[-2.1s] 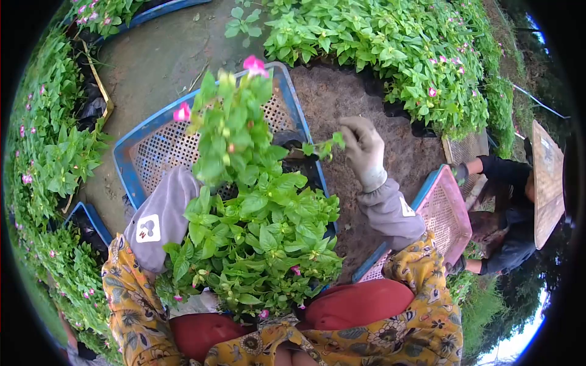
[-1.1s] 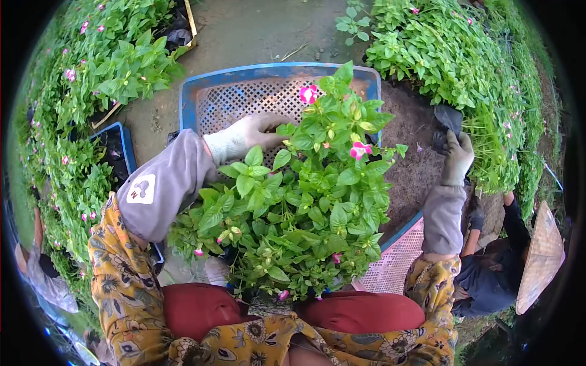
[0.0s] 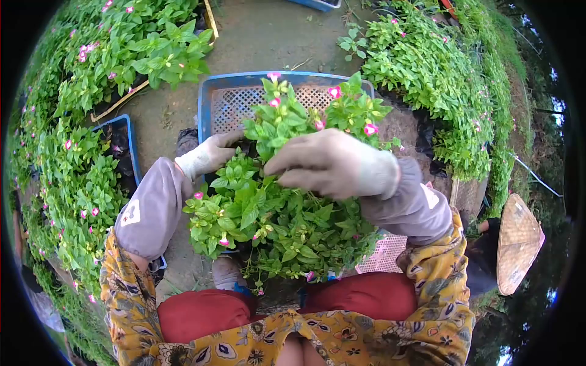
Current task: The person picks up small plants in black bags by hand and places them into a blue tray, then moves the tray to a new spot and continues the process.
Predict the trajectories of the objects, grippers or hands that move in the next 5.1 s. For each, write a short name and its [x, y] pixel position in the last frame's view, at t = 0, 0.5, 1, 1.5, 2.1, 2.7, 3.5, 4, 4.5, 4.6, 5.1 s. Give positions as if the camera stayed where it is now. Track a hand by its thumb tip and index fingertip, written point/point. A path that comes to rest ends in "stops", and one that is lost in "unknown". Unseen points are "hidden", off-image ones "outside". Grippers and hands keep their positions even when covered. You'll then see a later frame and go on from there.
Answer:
bunch of pink-flowered plants in black bags: [279, 128] [231, 174] [231, 174] [231, 174] [231, 174] [231, 174] [231, 174] hidden hidden hidden hidden
leafy plant in black bag: hidden [411, 95] [424, 79] [220, 115] [249, 104] [249, 104] [249, 104] hidden hidden hidden hidden
long-stemmed plant in black bag: hidden hidden hidden hidden [393, 101] [395, 71] [327, 134] [317, 136] stops
left hand: [240, 155]/[252, 137] [233, 147]/[243, 140] [241, 158]/[252, 146] [218, 158]/[220, 142] [201, 160]/[209, 153] [241, 102]/[255, 88] [279, 76]/[278, 75] [297, 151]/[300, 143] [289, 150]/[292, 142] [283, 150]/[286, 144] [272, 145]/[275, 135]
right hand: [289, 183]/[276, 171] [393, 106]/[398, 96] [413, 91]/[412, 89] [223, 140]/[221, 132] [385, 97]/[381, 89] [389, 79]/[390, 78] [343, 116]/[337, 112] [380, 94]/[379, 87] [393, 86]/[398, 88] stops

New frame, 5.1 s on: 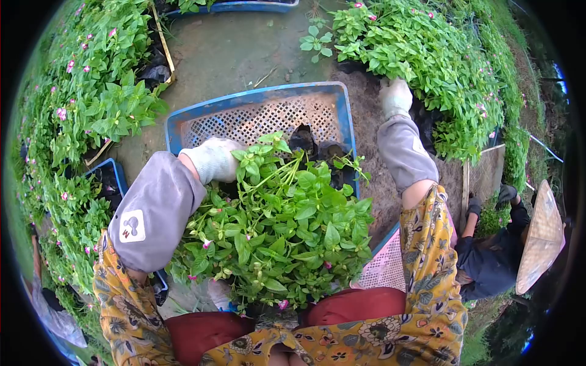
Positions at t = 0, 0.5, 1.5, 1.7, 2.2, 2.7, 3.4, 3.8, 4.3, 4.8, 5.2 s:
bushy green plant in black bag: [394, 69] [390, 64] [258, 139] [250, 146] stops
small seedling in black bag: hidden hidden hidden [355, 56] [356, 59] [345, 80] [346, 66] [342, 81] [346, 76] [346, 76] hidden
yellow-green plant in black bag: hidden hidden hidden hidden hidden hidden hidden [386, 47] [383, 45] [395, 65] [372, 70]
left hand: [239, 173]/[243, 160] [238, 173]/[233, 161] [233, 159]/[238, 151] [224, 168]/[237, 158] [224, 166]/[237, 154] [222, 167]/[236, 153] [224, 167]/[238, 148] [221, 170]/[235, 154] [224, 166]/[238, 155] [224, 167]/[237, 156] [219, 179]/[237, 161]
right hand: [381, 80]/[387, 78] [375, 81]/[379, 80] [285, 138]/[275, 121] [283, 149]/[275, 132] [367, 63]/[377, 54] [353, 85]/[352, 76] [355, 75]/[357, 72] [365, 92]/[359, 85] [367, 59]/[370, 60] [387, 83]/[386, 76] [375, 82]/[375, 77]

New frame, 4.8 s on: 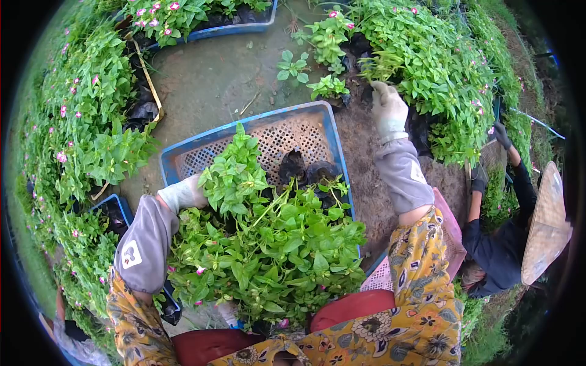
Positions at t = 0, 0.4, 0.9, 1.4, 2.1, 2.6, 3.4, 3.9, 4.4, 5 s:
yellow-green plant in black bag: [377, 75] [352, 86] [172, 178] [188, 166] [188, 168] [184, 168] [179, 175] hidden hidden hidden
sparse seedling in black bag: hidden hidden hidden hidden hidden [350, 51] [348, 75] [195, 150] [187, 158] [187, 158]
bunch of green seedlings in black bags: hidden hidden hidden hidden hidden hidden hidden [369, 56] [374, 58] [390, 65]
left hand: [218, 197]/[230, 186] [213, 211]/[229, 192] [215, 220]/[217, 200] [159, 180]/[164, 173] [182, 192]/[175, 178] [171, 179]/[183, 177] [169, 182]/[180, 179] [172, 185]/[180, 177] [168, 187]/[180, 185] [173, 187]/[184, 186]
right hand: [373, 94]/[371, 87] [359, 96]/[358, 92] [189, 185]/[187, 181] [211, 171]/[207, 154] [188, 155]/[189, 151] [198, 157]/[195, 147] [345, 94]/[349, 87] [224, 146]/[223, 141] [361, 75]/[367, 69] [377, 89]/[384, 77]

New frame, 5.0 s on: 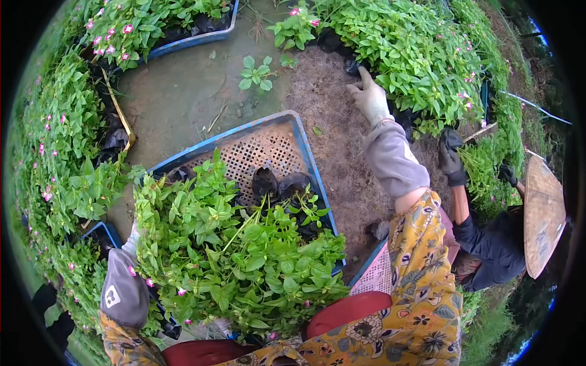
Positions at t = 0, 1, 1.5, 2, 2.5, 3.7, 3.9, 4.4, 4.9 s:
bunch of green seedlings in black bags: [362, 62] [361, 90] [334, 116] [202, 169] [211, 174] [171, 177] stops
bunch of broad-leaved plants in black bags: hidden hidden hidden hidden [413, 103] [355, 135] [291, 107] [237, 133] [249, 117]
left hand: [154, 209]/[164, 207] [150, 202]/[160, 202] [186, 179]/[190, 163] [230, 234]/[227, 214] [215, 207]/[208, 188] [253, 189]/[252, 183] [247, 186]/[245, 172] [251, 196]/[250, 173] [257, 193]/[257, 166]
right hand: [351, 88]/[359, 74] [373, 101]/[369, 95] [357, 121]/[351, 115] [230, 186]/[219, 181] [249, 168]/[242, 152] [342, 149]/[345, 145] [290, 162]/[282, 151] [297, 186]/[284, 174] [292, 166]/[288, 157]

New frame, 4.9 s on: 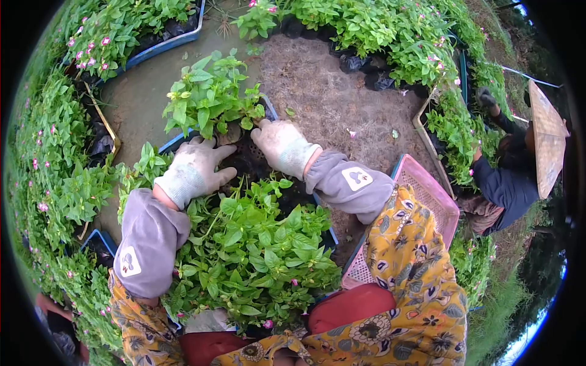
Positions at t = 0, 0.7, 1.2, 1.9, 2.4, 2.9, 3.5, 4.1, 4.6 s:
small black planting bag: [379, 81] [380, 104] hidden hidden hidden hidden hidden hidden hidden
slender green plant in black bag: hidden hidden [367, 51] [359, 44] [350, 105] [306, 109] [217, 144] [197, 144] [197, 144]
small light-green plant in black bag: hidden hidden hidden hidden [369, 87] [365, 117] [365, 117] [365, 117] [345, 118]
left hand: [232, 173]/[231, 148] [233, 176]/[228, 152] [232, 177]/[227, 154] [233, 176]/[225, 155] [233, 177]/[230, 165] [235, 192]/[232, 177] [233, 198]/[218, 177] [221, 194]/[212, 192] [242, 203]/[246, 182]
right hand: [265, 145]/[261, 137] [385, 103]/[388, 101] [373, 75]/[376, 70] [345, 59]/[349, 57] [354, 124]/[353, 115] [315, 127]/[311, 122] [244, 174]/[237, 168] [297, 140]/[294, 128] [331, 134]/[335, 128]

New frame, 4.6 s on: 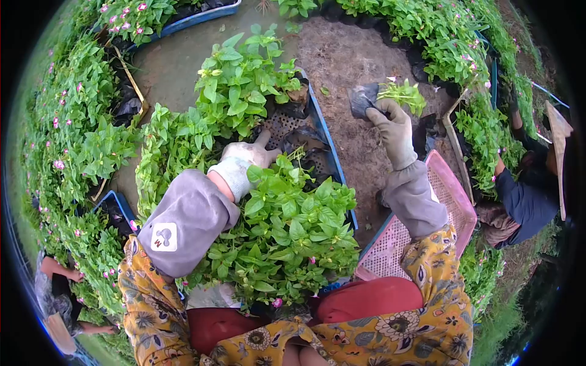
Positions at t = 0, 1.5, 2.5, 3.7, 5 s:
small light-green plant in black bag: [383, 98] [258, 128] [259, 138] stops
flowering plant in black bag: hidden [433, 61] [419, 66] [391, 102] [283, 98]
left hand: [269, 174]/[275, 154] [268, 169]/[272, 144] [261, 176]/[270, 149] [319, 181]/[331, 166] [285, 185]/[284, 170]
right hand: [366, 115]/[369, 111] [290, 145]/[285, 131] [402, 82]/[407, 79] [372, 131]/[379, 127] [322, 146]/[314, 117]

